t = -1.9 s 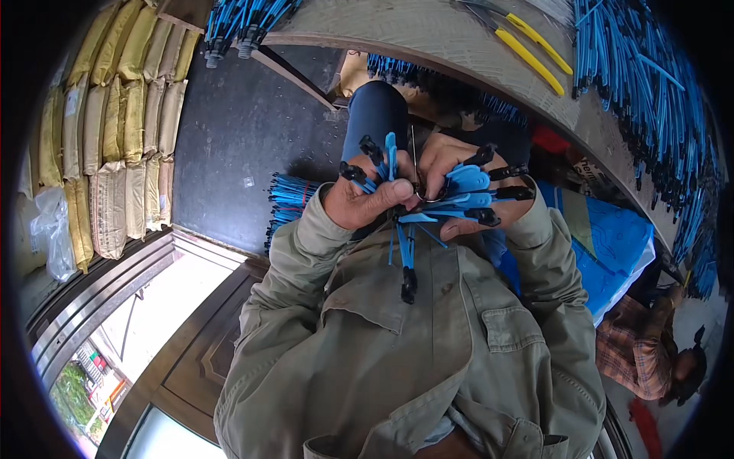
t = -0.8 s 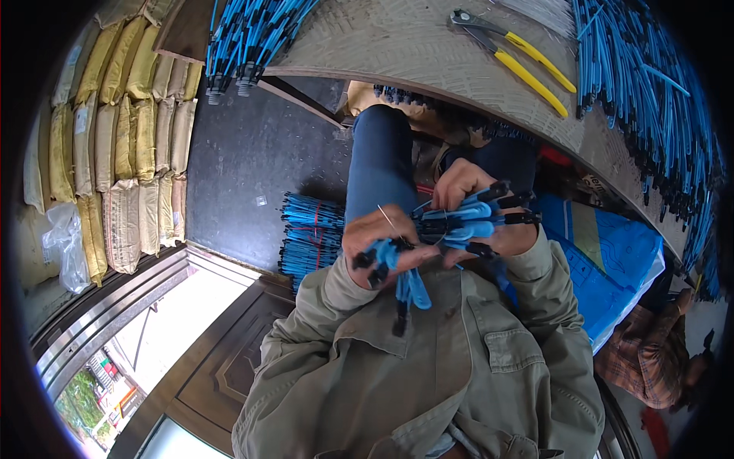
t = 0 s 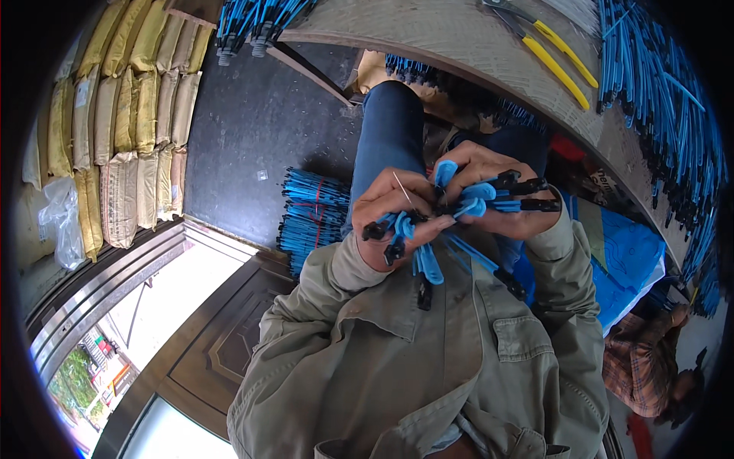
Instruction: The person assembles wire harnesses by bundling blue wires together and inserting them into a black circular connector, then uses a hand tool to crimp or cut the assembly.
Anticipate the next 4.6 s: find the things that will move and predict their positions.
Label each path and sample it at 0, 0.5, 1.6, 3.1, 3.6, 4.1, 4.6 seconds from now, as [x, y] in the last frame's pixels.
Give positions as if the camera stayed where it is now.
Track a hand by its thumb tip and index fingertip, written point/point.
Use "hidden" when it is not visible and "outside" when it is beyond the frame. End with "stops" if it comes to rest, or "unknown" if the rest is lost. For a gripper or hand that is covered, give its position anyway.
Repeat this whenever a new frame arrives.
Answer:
bundle of blue ribs with black tips: [436, 218] [434, 220] [381, 281] [348, 267] [370, 277] [384, 272] [383, 265]
left hand: [444, 225]/[426, 215] [437, 232]/[424, 221] [359, 303]/[365, 270] [276, 313]/[300, 306] [362, 307]/[379, 296] [391, 287]/[397, 283] [392, 267]/[380, 264]
right hand: [463, 233]/[454, 204] [466, 227]/[457, 192] [421, 272]/[387, 199] [407, 133]/[403, 125] [402, 225]/[402, 210] [409, 248]/[413, 236] [404, 242]/[406, 233]

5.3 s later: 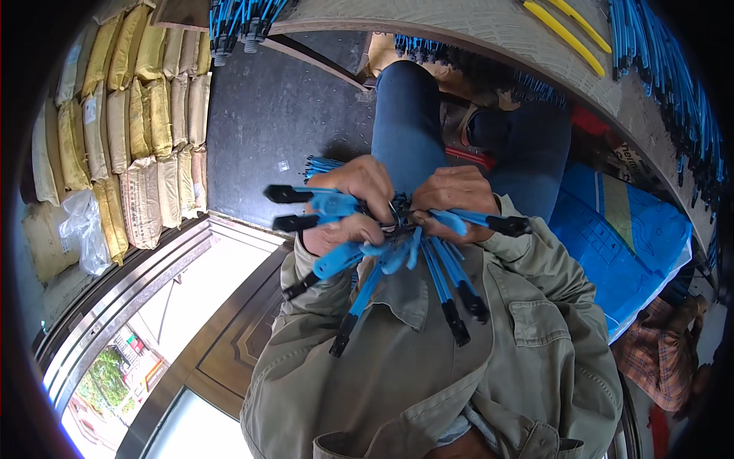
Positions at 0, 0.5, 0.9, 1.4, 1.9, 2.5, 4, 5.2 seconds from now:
bundle of blue ribs with black tips: [396, 232] [435, 231] [434, 230] [451, 211] [456, 233] [442, 208] [428, 211] [477, 236]
dark gray circular connector: hidden hidden hidden hidden hidden hidden [442, 40] [479, 220]
left hand: [387, 246]/[382, 223] [442, 244]/[429, 222] [421, 210]/[424, 209] [448, 168]/[449, 167] [452, 237]/[445, 221] [433, 218]/[441, 186] [417, 224]/[432, 189] [469, 236]/[454, 191]
right hand: [420, 216]/[421, 205] [502, 213]/[451, 204] [501, 222]/[451, 216] [484, 154]/[468, 173] [478, 206]/[470, 203] [465, 203]/[459, 155] [439, 51]/outside [488, 221]/[475, 194]

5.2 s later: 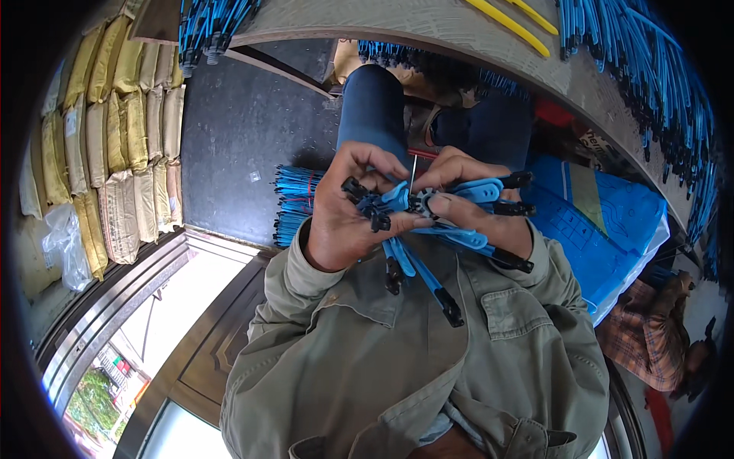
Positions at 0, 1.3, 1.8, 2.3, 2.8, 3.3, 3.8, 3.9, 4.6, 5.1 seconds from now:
bundle of blue ribs with black tips: [424, 220] [399, 220] [400, 233] [400, 244] [393, 248] [385, 263] [395, 231] [394, 228] [372, 162] [410, 173]
dark gray circular connector: [424, 204] [400, 203] [407, 220] [411, 237] [408, 240] [399, 257] [400, 227] [398, 223] [371, 166] [409, 171]
left hand: [418, 222]/[400, 180] [390, 225]/[391, 190] [391, 243]/[395, 208] [329, 193]/[394, 149] [368, 249]/[378, 239] [368, 256]/[362, 235] [381, 223]/[389, 206] [382, 217]/[391, 201] [368, 196]/[338, 156] [394, 195]/[397, 161]
right hand: [433, 204]/[420, 180] [410, 225]/[414, 171] [410, 238]/[411, 189] [415, 260]/[414, 221] [414, 264]/[413, 225] [411, 271]/[406, 237] [415, 233]/[406, 184] [409, 251]/[399, 205] [363, 186]/[385, 150] [397, 195]/[422, 160]

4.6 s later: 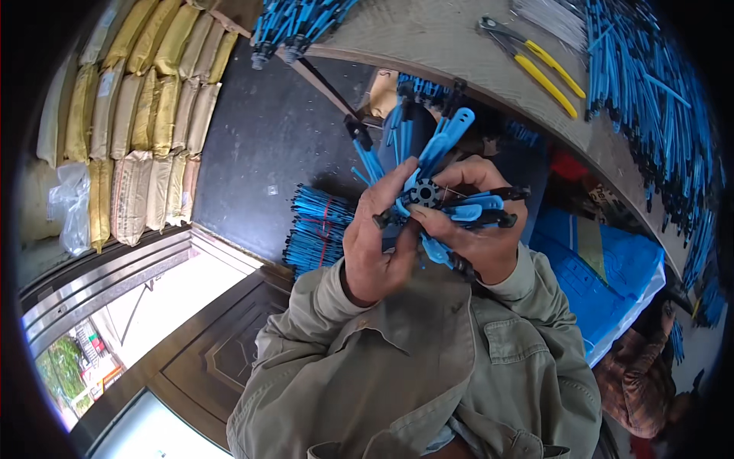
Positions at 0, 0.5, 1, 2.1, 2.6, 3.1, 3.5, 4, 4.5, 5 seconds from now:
bundle of blue ribs with black tips: [427, 189] [456, 205] [454, 209] [425, 248] [416, 215] [427, 219] [424, 236] [439, 251] [439, 264] [428, 238]
dark gray circular connector: [425, 193] [455, 203] [456, 206] [423, 240] [413, 213] [424, 217] [421, 233] [437, 247] [441, 262] [428, 236]
yellow-handled cutting pliers: [529, 59] [529, 59] [529, 59] [529, 59] [529, 59] [564, 87] [532, 197] [510, 225] [509, 218] [518, 226]
left hand: [413, 221]/[396, 179] [438, 223]/[445, 193] [445, 234]/[452, 191] [447, 264]/[443, 228] [436, 225]/[431, 202] [453, 238]/[455, 208] [449, 260]/[461, 219] [456, 278]/[469, 228] [445, 294]/[462, 256] [442, 247]/[458, 223]
right hand: [420, 208]/[442, 181] [443, 223]/[467, 195] [447, 232]/[473, 196] [433, 254]/[441, 243] [451, 212]/[455, 205] [552, 108]/[556, 98] [542, 198]/[538, 189] [528, 213]/[531, 213] [518, 187]/[529, 186] [499, 206]/[508, 201]

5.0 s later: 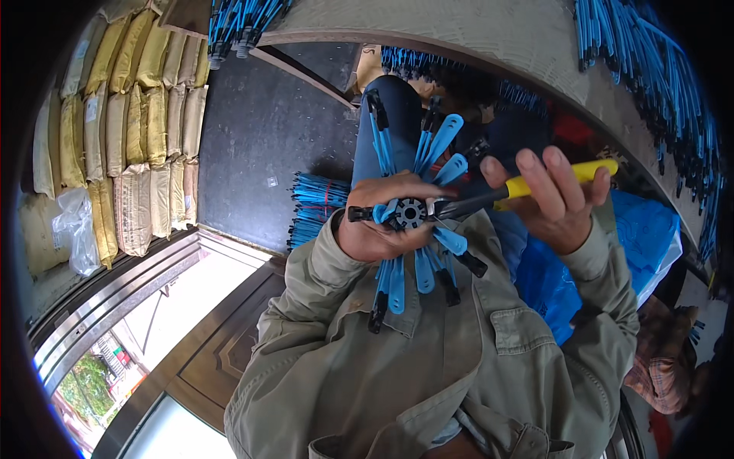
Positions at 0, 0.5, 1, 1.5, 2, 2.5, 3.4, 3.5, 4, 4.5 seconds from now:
bundle of blue ribs with black tips: [411, 216] [420, 218] [420, 231] [410, 212] [417, 222] [406, 212] [412, 213] [417, 215] [408, 203] [421, 216]
dark gray circular connector: [409, 213] [421, 213] [420, 227] [409, 212] [417, 220] [406, 211] [412, 211] [417, 214] [408, 202] [420, 214]
yellow-handled cutting pliers: [505, 195] [502, 215] [495, 247] [492, 202] [501, 234] [483, 238] [490, 226] [483, 243] [467, 244] [506, 232]
left hand: [428, 225]/[442, 196] [435, 231]/[454, 187] [433, 271]/[459, 213] [447, 253]/[445, 182] [439, 260]/[458, 194] [425, 259]/[446, 194] [434, 252]/[441, 192] [430, 263]/[447, 205] [416, 262]/[440, 203] [434, 267]/[459, 207]
right hand: [487, 174]/[494, 166] [517, 223]/[522, 204] [516, 261]/[518, 233] [520, 194]/[506, 174] [515, 273]/[502, 224] [509, 275]/[498, 216] [508, 255]/[502, 235] [512, 277]/[498, 268] [494, 273]/[487, 287] [535, 263]/[524, 237]

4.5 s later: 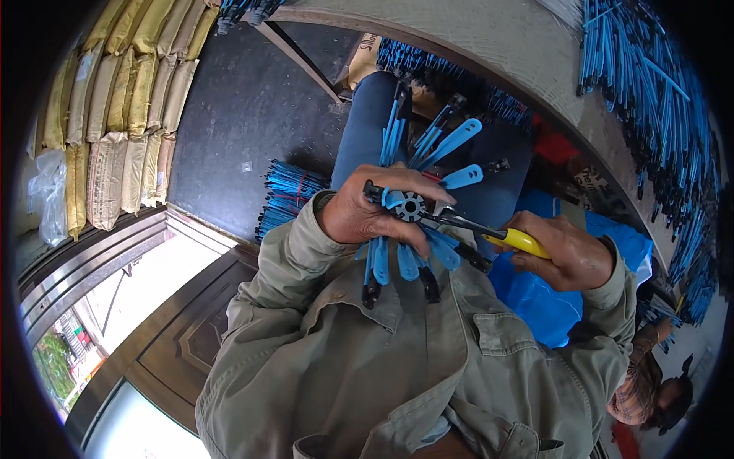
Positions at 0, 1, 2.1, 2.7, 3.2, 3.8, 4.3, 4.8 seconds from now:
bundle of blue ribs with black tips: [409, 209] outside hidden hidden hidden hidden hidden hidden
yellow-handled cutting pliers: [491, 233] [524, 27] [556, 29] stops
small bunch of blue ribs: hidden hidden hidden hidden hidden [547, 61] [525, 90] [496, 107]
right hand: [515, 266]/[506, 240] [526, 53]/[545, 36] [636, 97]/[646, 89] [682, 88]/[689, 99] unknown

